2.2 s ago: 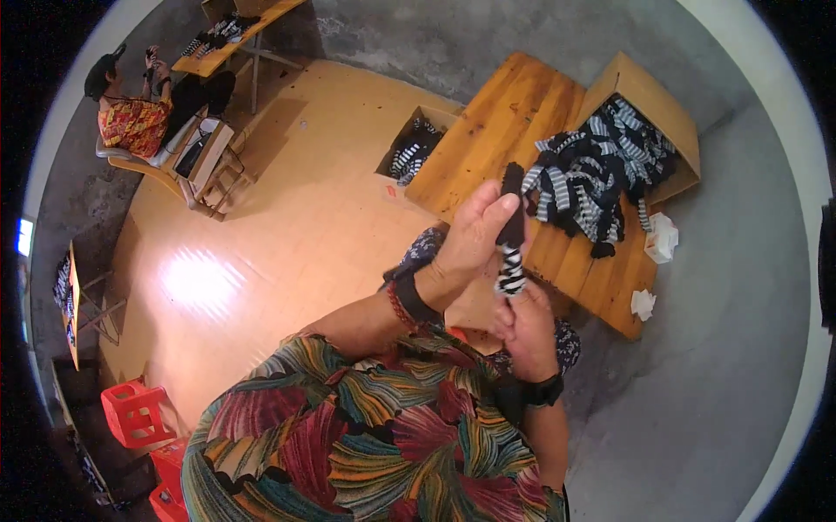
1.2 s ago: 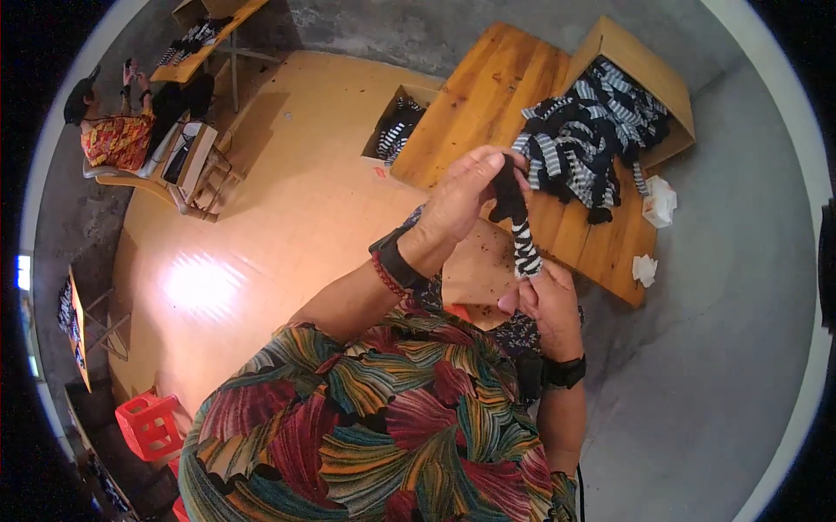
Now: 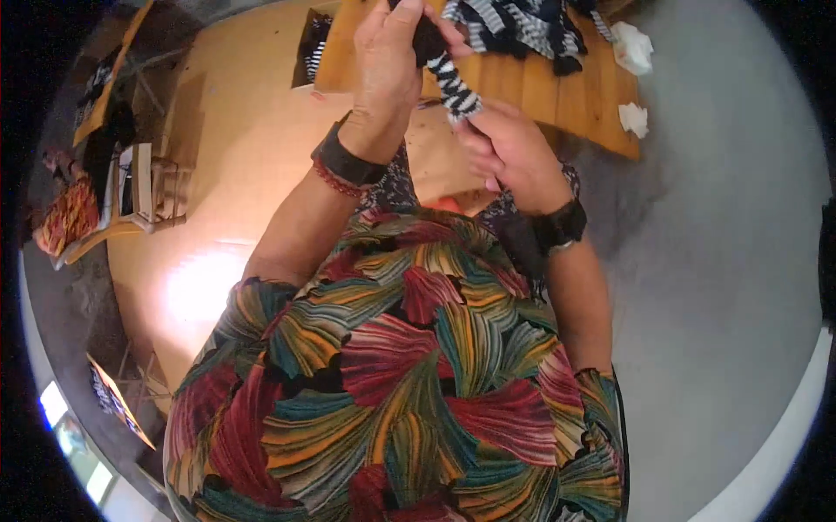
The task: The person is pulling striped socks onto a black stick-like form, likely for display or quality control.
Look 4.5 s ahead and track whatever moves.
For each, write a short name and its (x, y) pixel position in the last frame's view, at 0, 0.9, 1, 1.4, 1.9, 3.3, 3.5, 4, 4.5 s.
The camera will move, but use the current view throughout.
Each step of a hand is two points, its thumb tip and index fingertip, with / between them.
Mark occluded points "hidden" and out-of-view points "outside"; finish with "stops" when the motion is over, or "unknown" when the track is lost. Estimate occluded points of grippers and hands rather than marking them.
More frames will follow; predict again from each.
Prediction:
black and white striped sock: (440, 68) (487, 70) (489, 76) (484, 82) (479, 88) (455, 86) (458, 85) (476, 56) (430, 28)
left hand: outside/(438, 8) (436, 47)/(442, 35) (429, 37)/(439, 24) (466, 58)/(471, 54) (445, 34)/(462, 14) (401, 8)/(427, 6) (417, 12)/(442, 14) (434, 27)/(448, 31) (378, 35)/(372, 31)
right hand: (474, 108)/(469, 133) (507, 118)/(494, 127) (509, 126)/(497, 137) (509, 131)/(500, 139) (510, 138)/(502, 151) (485, 134)/(477, 147) (476, 131)/(468, 146) (494, 108)/(483, 128) (562, 144)/(561, 156)

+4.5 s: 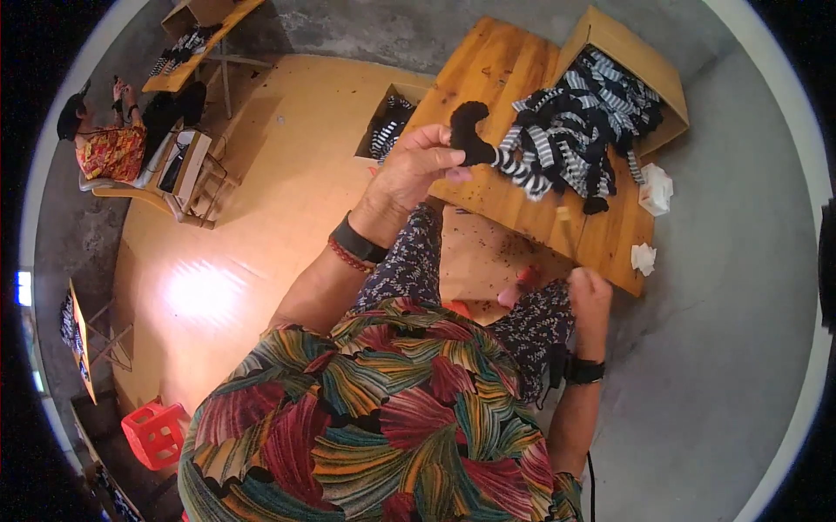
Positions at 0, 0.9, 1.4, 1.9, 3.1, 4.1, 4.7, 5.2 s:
black and white striped sock: (499, 157) (532, 234) (508, 241) (522, 252) (458, 234) hidden hidden hidden
black and white striped sock: hidden (505, 148) (505, 148) (505, 148) (505, 148) (500, 152) (495, 193) (507, 231)
black stick with yellow band: (570, 241) (598, 220) (577, 216) (587, 210) (499, 225) (534, 215) (522, 186) (513, 210)
left hand: (459, 150)/(454, 145) (504, 234)/(515, 204) (506, 248)/(507, 251) (501, 270)/(496, 276) (453, 235)/(459, 237) (478, 179)/(480, 169) (495, 192)/(497, 196) (499, 228)/(504, 232)
right hand: (574, 270)/(571, 280) (567, 222)/(557, 225) (555, 225)/(545, 227) (550, 234)/(543, 236) (506, 244)/(505, 250) (530, 234)/(528, 241) (504, 206)/(504, 201) (501, 242)/(508, 239)

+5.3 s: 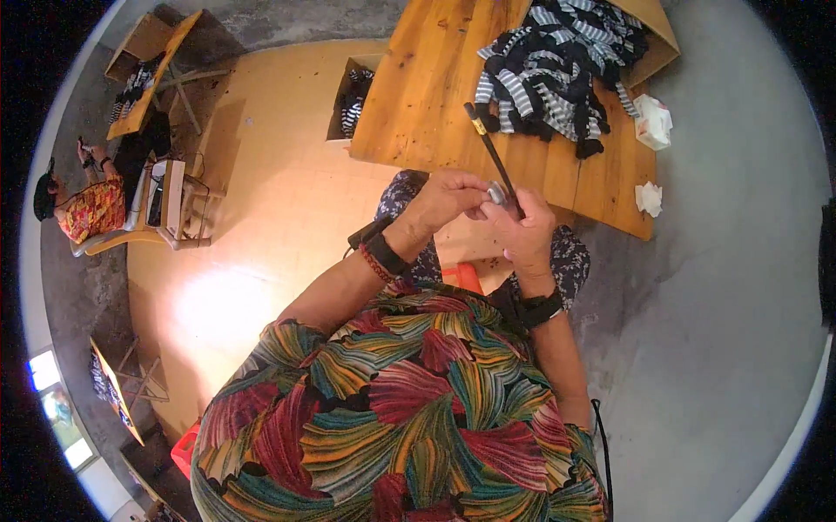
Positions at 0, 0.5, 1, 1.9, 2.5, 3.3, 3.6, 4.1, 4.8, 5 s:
black and white striped sock: (496, 194) (498, 201) (491, 200) (484, 201) (486, 189) (473, 212) (479, 205) (469, 201) (478, 224) (477, 223)
black stick with yellow band: (499, 168) (520, 171) (501, 176) (500, 175) (481, 177) (494, 181) (464, 194) (477, 169) (499, 195) (470, 200)
left hand: (485, 195)/(491, 196) (488, 199)/(493, 201) (484, 200)/(488, 207) (472, 200)/(483, 196) (483, 196)/(487, 193) (468, 212)/(464, 209) (467, 220)/(473, 215) (461, 212)/(468, 208) (462, 218)/(483, 212) (462, 225)/(480, 220)
right hand: (489, 207)/(499, 198) (510, 200)/(504, 200) (491, 209)/(487, 211) (497, 203)/(493, 206) (503, 197)/(509, 193) (489, 223)/(484, 234) (470, 230)/(472, 238) (481, 205)/(483, 206) (486, 234)/(482, 239) (481, 236)/(480, 241)

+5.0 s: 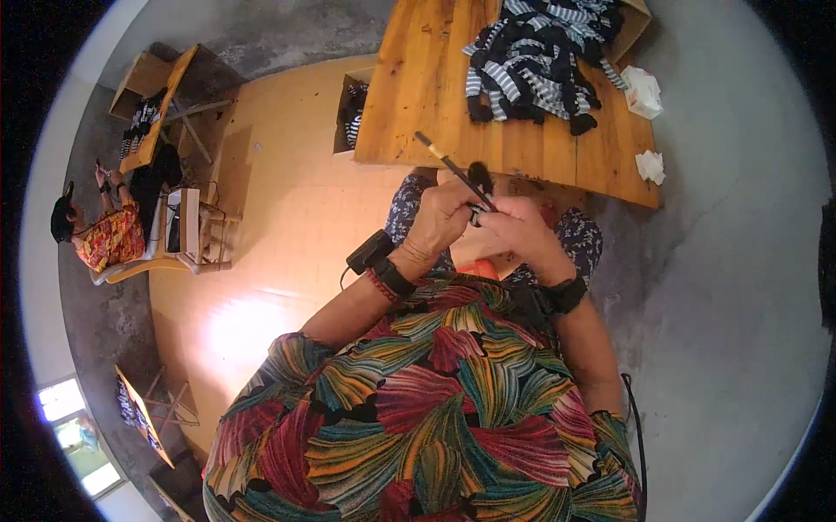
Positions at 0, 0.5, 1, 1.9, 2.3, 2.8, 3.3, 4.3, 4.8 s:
black and white striped sock: (478, 206) (473, 202) (475, 194) (481, 202) (476, 203) (491, 204) (483, 213) (488, 203) (477, 184)
black stick with yellow band: (468, 184) (463, 167) (499, 162) (506, 168) (503, 166) (520, 164) (509, 165) (522, 170) (519, 165)
left hand: (463, 209)/(480, 202) (465, 203)/(473, 198) (465, 198)/(473, 189) (472, 196)/(482, 187) (469, 195)/(482, 186) (479, 201)/(490, 192) (473, 201)/(485, 196) (481, 203)/(485, 192) (469, 170)/(489, 178)
right hand: (483, 217)/(483, 223) (484, 198)/(492, 199) (489, 197)/(485, 200) (496, 201)/(492, 212) (497, 203)/(492, 207) (501, 207)/(502, 203) (495, 208)/(491, 198) (502, 195)/(505, 186) (496, 184)/(500, 174)

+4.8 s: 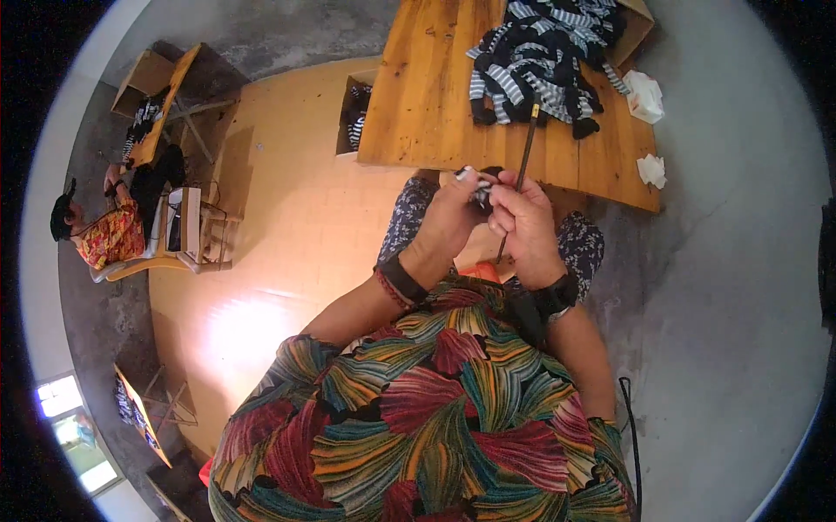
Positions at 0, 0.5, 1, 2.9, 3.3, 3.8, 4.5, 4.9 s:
black and white striped sock: (481, 188) (476, 183) (477, 180) (445, 165) (446, 163) (435, 135) (430, 138) (443, 147)
black stick with yellow band: (522, 170) (504, 154) (515, 153) (486, 203) (486, 203) (462, 187) (472, 176) (473, 187)
left hand: (473, 174)/(493, 182) (467, 171)/(491, 169) (459, 160)/(480, 159) (407, 128)/(437, 128) (417, 127)/(443, 145) (419, 128)/(452, 148) (447, 119)/(442, 103) (443, 124)/(445, 112)
right hand: (500, 189)/(504, 179) (490, 186)/(487, 182) (498, 187)/(495, 191) (512, 227)/(511, 238) (499, 219)/(497, 234) (473, 199)/(468, 225) (476, 188)/(482, 197) (475, 180)/(479, 187)

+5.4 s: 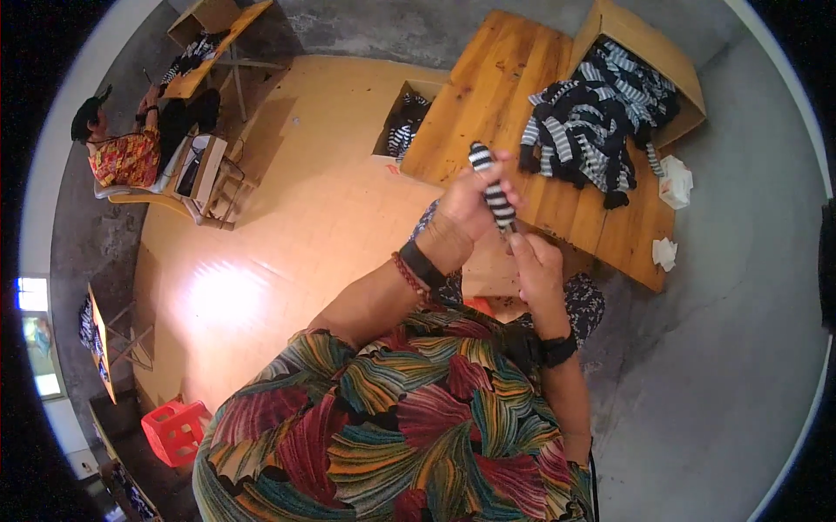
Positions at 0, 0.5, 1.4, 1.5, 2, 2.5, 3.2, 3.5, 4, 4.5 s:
black and white striped sock: (494, 189) (491, 182) (494, 192) (504, 197) (503, 191) (518, 217) (515, 189) (518, 191) (510, 197) (514, 196)
left hand: (501, 168)/(509, 159) (518, 174)/(511, 146) (507, 166)/(509, 162) (520, 179)/(515, 166) (494, 153)/(506, 148) (528, 163)/(538, 151) (500, 141)/(525, 148) (491, 136)/(518, 147) (504, 150)/(521, 154) (535, 186)/(546, 169)
right hand: (518, 241)/(511, 255) (524, 252)/(526, 269) (521, 251)/(517, 269) (517, 244)/(512, 263) (518, 236)/(516, 251) (534, 251)/(538, 266) (532, 236)/(527, 249) (528, 246)/(519, 263) stops

